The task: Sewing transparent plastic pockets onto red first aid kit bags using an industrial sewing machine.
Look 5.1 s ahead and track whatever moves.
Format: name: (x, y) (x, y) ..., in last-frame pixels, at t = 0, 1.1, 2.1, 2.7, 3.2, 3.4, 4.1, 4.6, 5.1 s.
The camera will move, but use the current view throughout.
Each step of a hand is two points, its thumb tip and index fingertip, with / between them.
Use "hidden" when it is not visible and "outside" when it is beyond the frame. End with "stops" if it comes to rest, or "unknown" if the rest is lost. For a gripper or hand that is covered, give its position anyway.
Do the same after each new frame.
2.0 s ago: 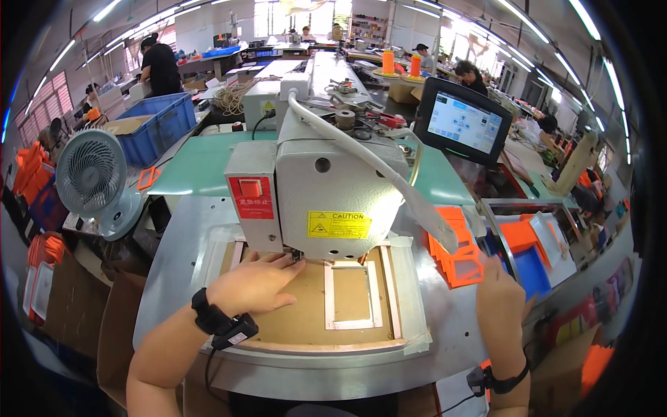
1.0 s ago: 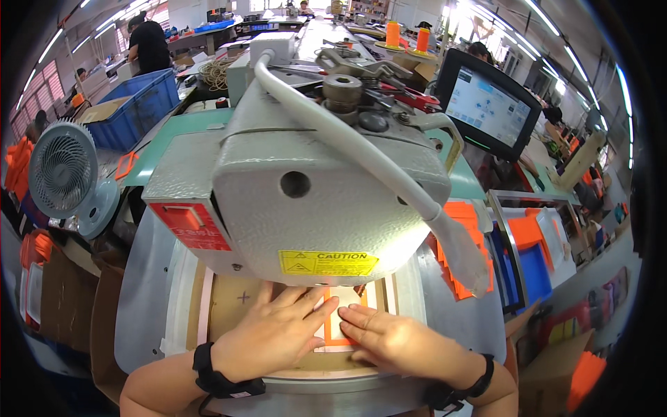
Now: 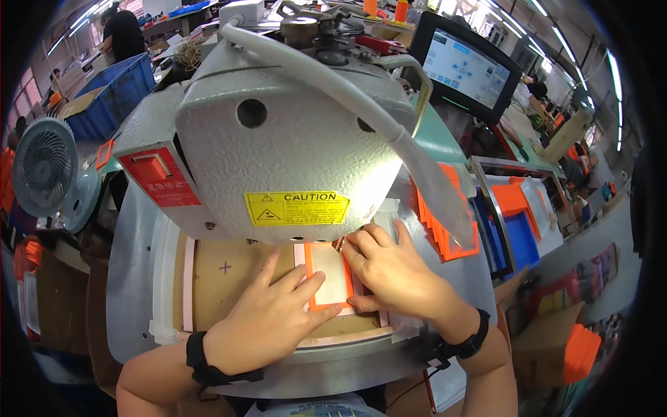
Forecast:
orange first aid bag shell with silver lining: (446, 386) (447, 364) (494, 361) (280, 325) (279, 273) (280, 276) (284, 281) (282, 274) (288, 274)
left hand: (307, 323)/(339, 305) (280, 326)/(303, 308) outside/(414, 376) (183, 296)/(204, 277) (209, 332)/(204, 306) (215, 338)/(215, 318) (236, 331)/(230, 301) (261, 310)/(280, 252) (267, 313)/(283, 254)
right hand: (354, 299)/(347, 246) (421, 391)/(430, 387) outside/(484, 393) (404, 355)/(395, 349) (381, 308)/(372, 293) (372, 319)/(363, 297) (367, 330)/(362, 306) (362, 333)/(358, 306) (362, 333)/(358, 307)

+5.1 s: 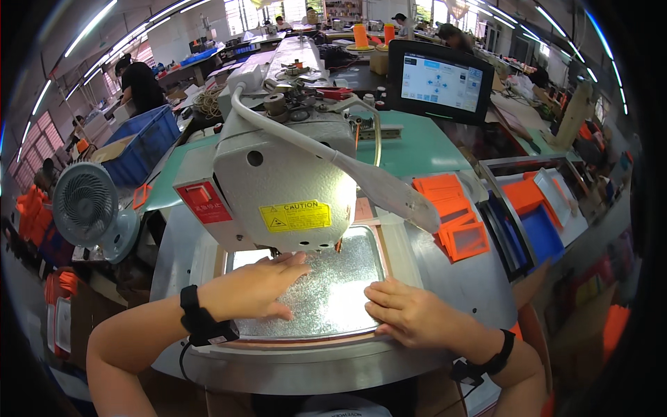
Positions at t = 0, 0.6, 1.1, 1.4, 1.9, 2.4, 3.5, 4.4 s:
orange first aid bag shell with silver lining: (310, 287) (318, 280) (318, 284) (314, 281) (308, 290) (307, 292) (278, 291) (288, 269)
left hand: (293, 321)/(304, 270) (278, 347)/(289, 266) (289, 350)/(288, 272) (296, 341)/(304, 269) (304, 345)/(324, 290) unknown
right hand: (378, 333)/(371, 308) (385, 261)/(373, 254) (365, 291)/(371, 279) (382, 311)/(376, 249) (393, 315)/(379, 249) (391, 318)/(378, 252) (362, 323)/(355, 259) (347, 276)/(338, 229)

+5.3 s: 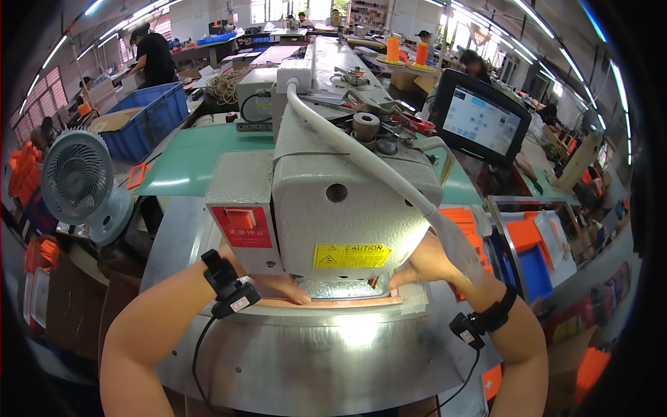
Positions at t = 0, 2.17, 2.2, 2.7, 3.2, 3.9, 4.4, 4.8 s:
orange first aid bag shell with silver lining: (328, 281) (189, 312) (176, 313) (172, 282) (180, 287) (129, 280) (134, 330) hidden
left hand: (302, 306)/(308, 269) (167, 361)/(152, 333) (159, 363)/(145, 336) (160, 342)/(148, 312) (158, 341)/(160, 317) (128, 338)/(125, 326) (128, 342)/(117, 337) (111, 329)/(113, 325)
right hand: (391, 289)/(383, 235) (325, 320)/(313, 305) (321, 321)/(309, 306) (381, 260)/(386, 265) (375, 296)/(372, 297) (355, 349)/(343, 338) (427, 353)/(409, 337) (477, 336)/(477, 316)

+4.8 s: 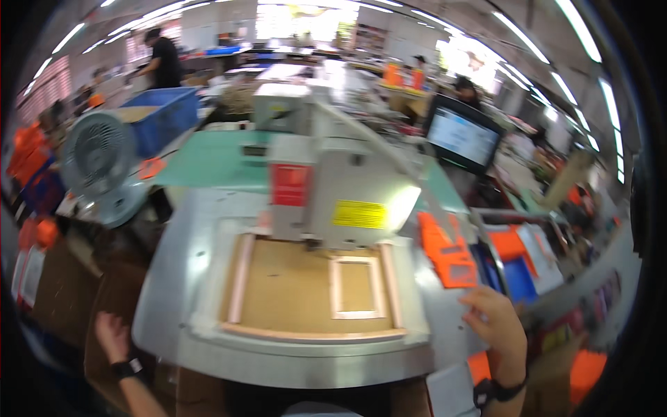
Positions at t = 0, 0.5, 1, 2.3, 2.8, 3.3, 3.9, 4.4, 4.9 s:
orange-bordered clear plastic pocket: (459, 273) (457, 272) (468, 262) (358, 288) (358, 289) (358, 286) (357, 287) (363, 285) (363, 285)
orange first aid bag shell with silver lining: (451, 391) (451, 391) (451, 391) (451, 391) (451, 391) (451, 391) (451, 391) (451, 391) (440, 399)
left hand: (103, 314)/(105, 311) (235, 340)/(240, 309) (314, 314)/(321, 276) (338, 318)/(344, 279) (327, 321)/(346, 287) (328, 327)/(352, 314) (337, 327)/(358, 314) (337, 321)/(363, 307) (327, 316)/(355, 303)
right hand: (465, 320)/(463, 301) (459, 285)/(471, 265) (482, 263)/(481, 266) (375, 275)/(371, 265) (372, 298)/(368, 272) (371, 313)/(368, 264) (365, 314)/(365, 264) (490, 327)/(490, 311) (443, 416)/(455, 409)

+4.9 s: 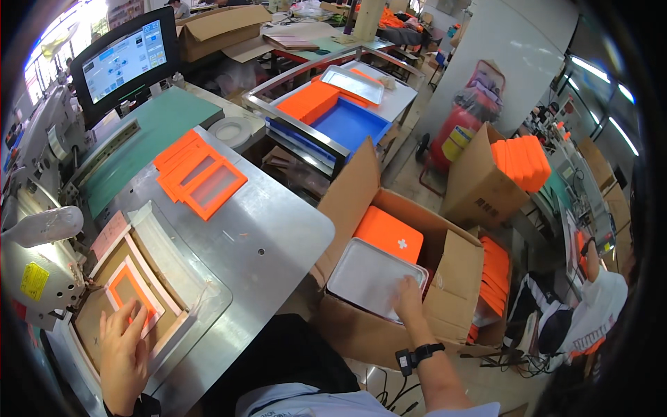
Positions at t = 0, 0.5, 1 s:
orange first aid bag shell with silver lining: (376, 279) (387, 275) (409, 224)
left hand: (139, 345)/(145, 316) (130, 357)/(132, 331) (273, 387)/(283, 351)
right hand: (394, 295)/(398, 282) (421, 254)/(423, 253) (439, 268)/(440, 247)

